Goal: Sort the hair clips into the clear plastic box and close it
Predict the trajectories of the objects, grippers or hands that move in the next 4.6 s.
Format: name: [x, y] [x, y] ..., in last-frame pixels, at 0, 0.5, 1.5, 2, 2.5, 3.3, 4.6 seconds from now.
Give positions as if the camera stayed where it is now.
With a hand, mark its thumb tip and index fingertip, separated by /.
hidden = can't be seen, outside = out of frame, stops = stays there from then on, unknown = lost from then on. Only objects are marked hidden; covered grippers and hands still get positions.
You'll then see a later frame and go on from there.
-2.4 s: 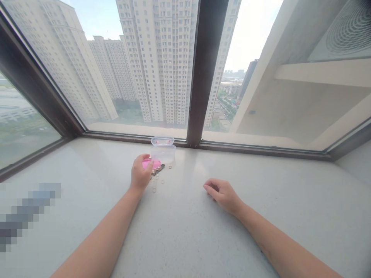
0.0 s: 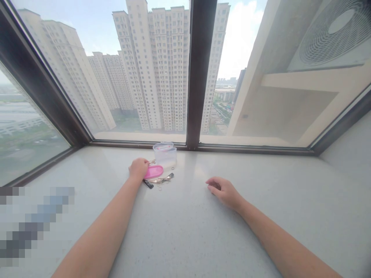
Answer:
clear plastic box with hinged lid: [166, 157] [166, 157] [200, 165] [213, 165] [211, 167] [209, 165] [209, 165]
pink oval tray: [153, 172] [152, 179] [155, 179] [160, 176] [158, 176] [158, 175] [202, 194]
bow-shaped metal hair clip: [151, 162] [147, 171] [150, 172] stops
black snap hair clip: [148, 184] [148, 184] [148, 184] [148, 184] [148, 184] [157, 194] [191, 222]
black snap hair clip: [169, 177] [169, 177] [169, 177] [169, 177] [169, 177] [169, 175] [214, 205]
left hand: [148, 163]/[149, 164] [143, 172]/[144, 170] [192, 177]/[192, 176] [166, 174]/[167, 173] [163, 180]/[161, 176] [163, 177]/[156, 166] [183, 183]/[186, 182]
right hand: [210, 187]/[207, 185] [209, 187]/[207, 186] [210, 187]/[217, 161] [217, 177]/[224, 157] [219, 176]/[222, 159] [226, 170]/[235, 156] [216, 197]/[210, 192]

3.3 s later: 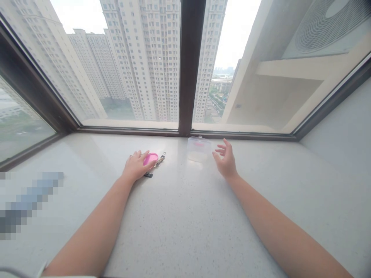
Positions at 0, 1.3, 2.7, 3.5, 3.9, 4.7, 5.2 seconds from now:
pink oval tray: [150, 160] [191, 173] [208, 162] stops
bow-shaped metal hair clip: hidden hidden [172, 171] [177, 170] [183, 167] [185, 167] [177, 163]
bow-shaped metal hair clip: [141, 155] [141, 155] [183, 174] [191, 173] [194, 173] [195, 180] [203, 168]
long gold hair clip: [158, 162] hidden hidden hidden hidden hidden [192, 178]
black snap hair clip: [148, 175] [181, 198] stops
black snap hair clip: [161, 159] [201, 179] stops
left hand: [155, 161]/[148, 151] [174, 165]/[177, 165] [178, 177]/[180, 169] [178, 170]/[175, 172] [186, 169]/[186, 166] [181, 165]/[182, 165] [176, 163]/[174, 164]
right hand: [215, 153]/[224, 140] [203, 176]/[199, 172] [188, 177]/[183, 169] [194, 173]/[195, 173] [193, 174]/[196, 174] [193, 183]/[191, 182] [202, 165]/[203, 170]

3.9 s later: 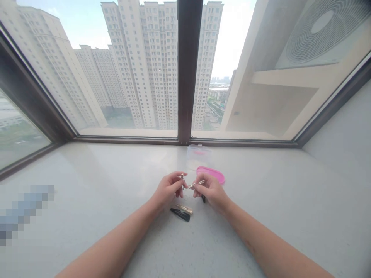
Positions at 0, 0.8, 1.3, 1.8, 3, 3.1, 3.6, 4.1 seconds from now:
bow-shaped metal hair clip: [182, 180] [183, 180] [175, 175] [178, 174] [173, 166] [167, 160] [175, 171] [179, 173]
bow-shaped metal hair clip: [194, 185] [195, 195] [203, 181] [200, 180] [198, 180] stops
left hand: [185, 181]/[185, 178] [180, 177]/[181, 177] [175, 174]/[173, 176] [176, 175]/[174, 177] [176, 169]/[175, 170] [170, 165]/[169, 166] [182, 176]/[179, 176] [181, 176]/[180, 176]
right hand: [193, 186]/[196, 186] [193, 198]/[191, 197] [202, 177]/[203, 182] [198, 183]/[198, 185] [195, 189]/[192, 181] [195, 189]/[192, 180] [193, 190]/[187, 180] [192, 189]/[189, 185]

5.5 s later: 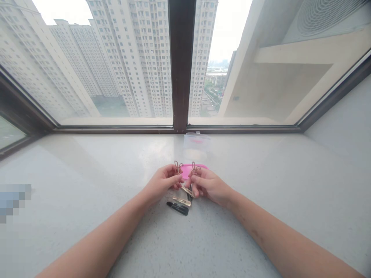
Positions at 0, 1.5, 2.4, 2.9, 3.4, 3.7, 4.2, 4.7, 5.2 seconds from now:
right hand: [190, 177]/[190, 179] [192, 179]/[190, 179] [189, 176]/[187, 176] stops

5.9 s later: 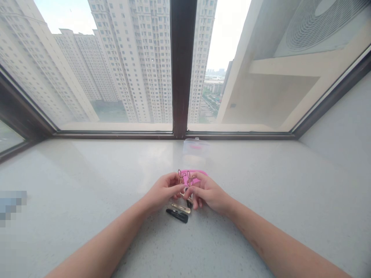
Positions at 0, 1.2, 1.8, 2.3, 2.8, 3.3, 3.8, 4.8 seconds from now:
bow-shaped metal hair clip: [181, 176] [182, 182] [184, 181] [202, 133] [191, 152] [190, 159] stops
bow-shaped metal hair clip: [190, 178] [188, 179] [192, 179] [204, 133] [193, 151] [195, 160] stops
long gold hair clip: [187, 198] [187, 198] [187, 198] [187, 198] [187, 198] [187, 198] [187, 198] [195, 183]
left hand: [187, 186]/[184, 187] [188, 190]/[187, 191] [190, 188]/[190, 192] [189, 189]/[189, 187] [179, 177]/[179, 178] [176, 174]/[175, 174] [181, 179]/[180, 180] [185, 204]/[184, 203]
right hand: [188, 188]/[185, 181] [186, 188]/[189, 192] [189, 186]/[189, 178] [206, 135]/[205, 135] [194, 152]/[194, 152] [194, 155]/[191, 151] [194, 189]/[192, 188] [194, 188]/[190, 188]

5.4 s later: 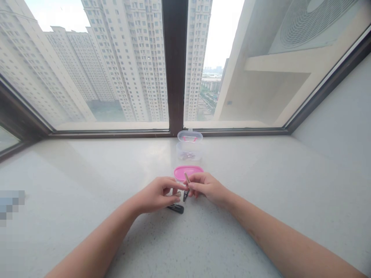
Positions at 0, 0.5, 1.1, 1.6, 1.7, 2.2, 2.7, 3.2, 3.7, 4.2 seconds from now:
long gold hair clip: [188, 180] [190, 179] [190, 173] stops
long gold hair clip: [177, 195] [174, 175] [175, 171] [170, 165] [171, 166] [175, 172] stops
left hand: [179, 200]/[188, 192] [177, 179]/[172, 178] [181, 175]/[178, 175] [175, 170]/[175, 170] [175, 171]/[175, 172] [181, 178]/[180, 178] [183, 181]/[182, 180] [183, 180]/[183, 183] [185, 184]/[184, 184] [179, 176]/[183, 183]
right hand: [188, 186]/[185, 187] [188, 186]/[186, 185] [189, 181]/[184, 179] [188, 179]/[185, 179] [187, 179]/[185, 178] [188, 181]/[185, 180] stops

